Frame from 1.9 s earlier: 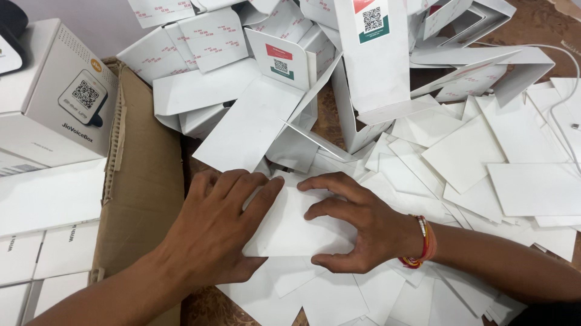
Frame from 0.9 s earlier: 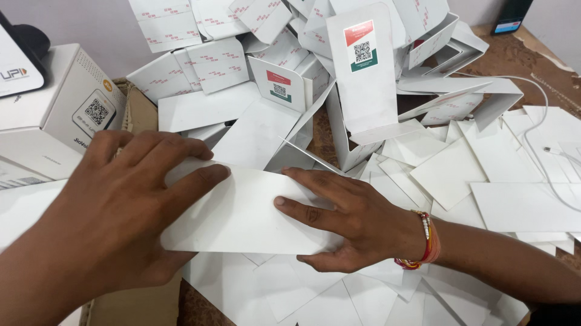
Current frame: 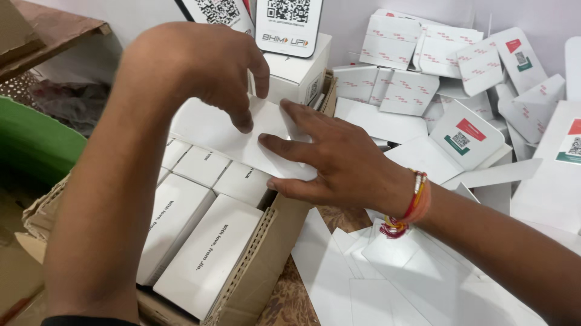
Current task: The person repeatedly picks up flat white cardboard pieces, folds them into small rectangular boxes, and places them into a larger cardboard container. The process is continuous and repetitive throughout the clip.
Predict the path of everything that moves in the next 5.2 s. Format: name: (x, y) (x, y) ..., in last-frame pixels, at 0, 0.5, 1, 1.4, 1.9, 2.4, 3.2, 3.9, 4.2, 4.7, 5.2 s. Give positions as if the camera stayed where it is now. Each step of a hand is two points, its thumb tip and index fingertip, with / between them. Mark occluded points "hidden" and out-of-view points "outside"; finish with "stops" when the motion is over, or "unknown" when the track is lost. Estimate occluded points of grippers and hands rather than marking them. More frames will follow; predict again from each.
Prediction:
flat white cardboard strip: (243, 136) (224, 132) (227, 137) (234, 137) (244, 135) (244, 135) (244, 135) (244, 135) (244, 135) (244, 135) hidden
flat white cardboard strip: hidden hidden hidden hidden hidden (443, 288) (444, 310) (458, 287) (459, 271) (382, 204) (249, 130)
left hand: (236, 132)/(255, 91) (228, 128)/(231, 106) (236, 135)/(232, 116) (253, 133)/(245, 117) (366, 214)/(421, 131) (400, 301)/(445, 275) (421, 308)/(454, 277) (442, 307)/(510, 263) (443, 300)/(520, 248) (375, 252)/(452, 173) (243, 175)/(288, 100)
right hand: (276, 187)/(266, 141) (238, 161)/(245, 140) (247, 165)/(242, 143) (248, 163)/(258, 150) (347, 212)/(359, 197) outside/(486, 291) outside/(486, 290) outside/(547, 280) outside (492, 295)/(513, 197) (302, 187)/(318, 137)

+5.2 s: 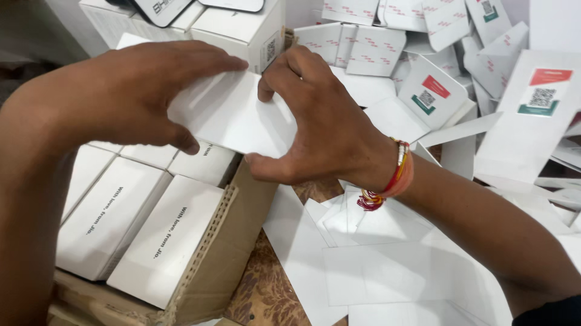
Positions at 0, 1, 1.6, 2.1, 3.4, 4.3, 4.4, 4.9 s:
flat white cardboard strip: (207, 100) (187, 103) (192, 107) (175, 112) stops
flat white cardboard strip: (399, 274) (399, 274) (399, 274) (399, 274) (402, 279) (398, 237) (371, 219) (243, 141)
left hand: (194, 149)/(239, 58) (148, 123)/(194, 78) (158, 125)/(184, 88) (253, 115)/(268, 86) (403, 304)/(409, 245) (400, 266)/(443, 194) (371, 257)/(414, 175) (213, 177)/(251, 93)
right hand: (259, 157)/(272, 99) (200, 136)/(220, 113) (194, 133)/(221, 114) (279, 141)/(291, 126) (472, 310)/(452, 257) (487, 278)/(493, 225) (457, 264)/(466, 208) (290, 185)/(294, 121)

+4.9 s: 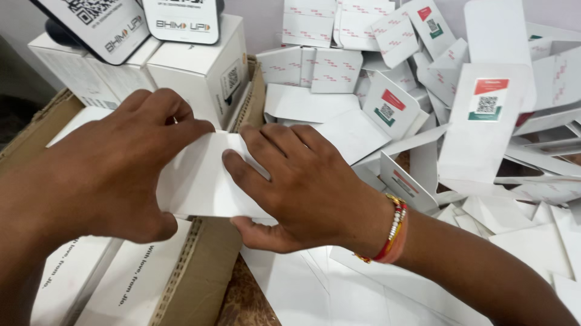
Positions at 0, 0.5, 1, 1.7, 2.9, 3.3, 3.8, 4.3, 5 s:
flat white cardboard strip: (195, 174) (135, 137) (140, 133) (134, 134) (244, 147) stops
flat white cardboard strip: hidden hidden hidden hidden (430, 271) (414, 268) (395, 271) (385, 271) (387, 253)
left hand: (163, 217)/(197, 126) (120, 168)/(134, 117) (125, 160)/(143, 131) (144, 173)/(148, 138) (376, 252)/(401, 231) (380, 292)/(405, 241) (367, 286)/(402, 239) (367, 288)/(405, 235) (390, 290)/(441, 212)
right hand: (239, 220)/(235, 155) (146, 166)/(162, 131) (155, 168)/(183, 154) (161, 160)/(173, 146) (474, 269)/(466, 247) (460, 314)/(447, 250) (455, 317)/(425, 256) (456, 319)/(426, 256) (496, 322)/(485, 256)

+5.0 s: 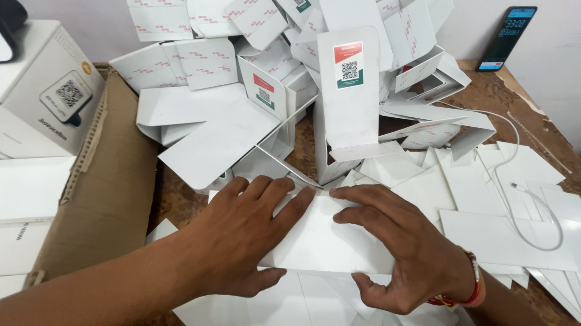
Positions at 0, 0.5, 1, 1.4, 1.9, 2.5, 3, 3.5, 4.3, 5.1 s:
flat white cardboard strip: (304, 231) (210, 192) (31, 176) (30, 168) (42, 171) (14, 184) stops
flat white cardboard strip: hidden hidden hidden hidden hidden (311, 259) (311, 259) (304, 258) (291, 242) (257, 207)
left hand: (279, 274)/(306, 186) (114, 268)/(146, 172) outside outside outside (18, 199)/(5, 122) (158, 239)/(176, 197) (250, 276)/(269, 219) (252, 280)/(282, 202) (196, 220)/(227, 182)
right hand: (365, 274)/(340, 219) (235, 258)/(196, 204) outside outside outside (58, 251)/(43, 198) (258, 259)/(251, 216) (347, 279)/(323, 232) (327, 266)/(322, 220) (298, 228)/(298, 205)

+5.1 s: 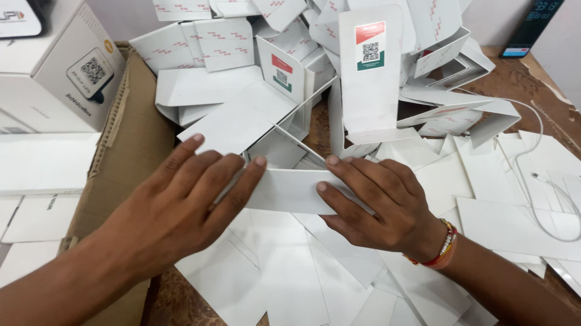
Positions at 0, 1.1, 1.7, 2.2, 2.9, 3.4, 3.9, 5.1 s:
flat white cardboard strip: (277, 190) (24, 145) (13, 158) (19, 167) stops
flat white cardboard strip: hidden hidden hidden hidden hidden (326, 230) (310, 250) (306, 254)
left hand: (222, 198)/(255, 161) outside outside (104, 149)/(112, 134) (245, 212)/(259, 194) (269, 248)/(306, 202) (271, 253)/(305, 203) (262, 275)/(304, 213)
right hand: (322, 210)/(323, 186) (4, 186)/(29, 160) (11, 180)/(23, 161) (138, 221)/(133, 187) (336, 257)/(341, 204) (340, 278)/(327, 260) (324, 288)/(322, 244) (335, 286)/(323, 220)

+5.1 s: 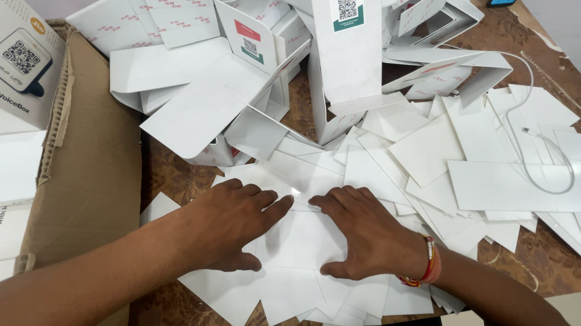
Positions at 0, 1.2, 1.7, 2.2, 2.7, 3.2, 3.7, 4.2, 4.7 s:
flat white cardboard strip: (295, 240) (287, 227) (160, 179) outside outside outside outside outside outside
left hand: (249, 269)/(289, 196) (263, 267)/(285, 183) (97, 235)/(81, 108) outside outside outside outside outside outside
right hand: (329, 269)/(311, 201) (330, 270)/(330, 192) (262, 226)/(214, 171) outside outside outside (35, 196)/outside (7, 174)/outside (17, 198)/outside

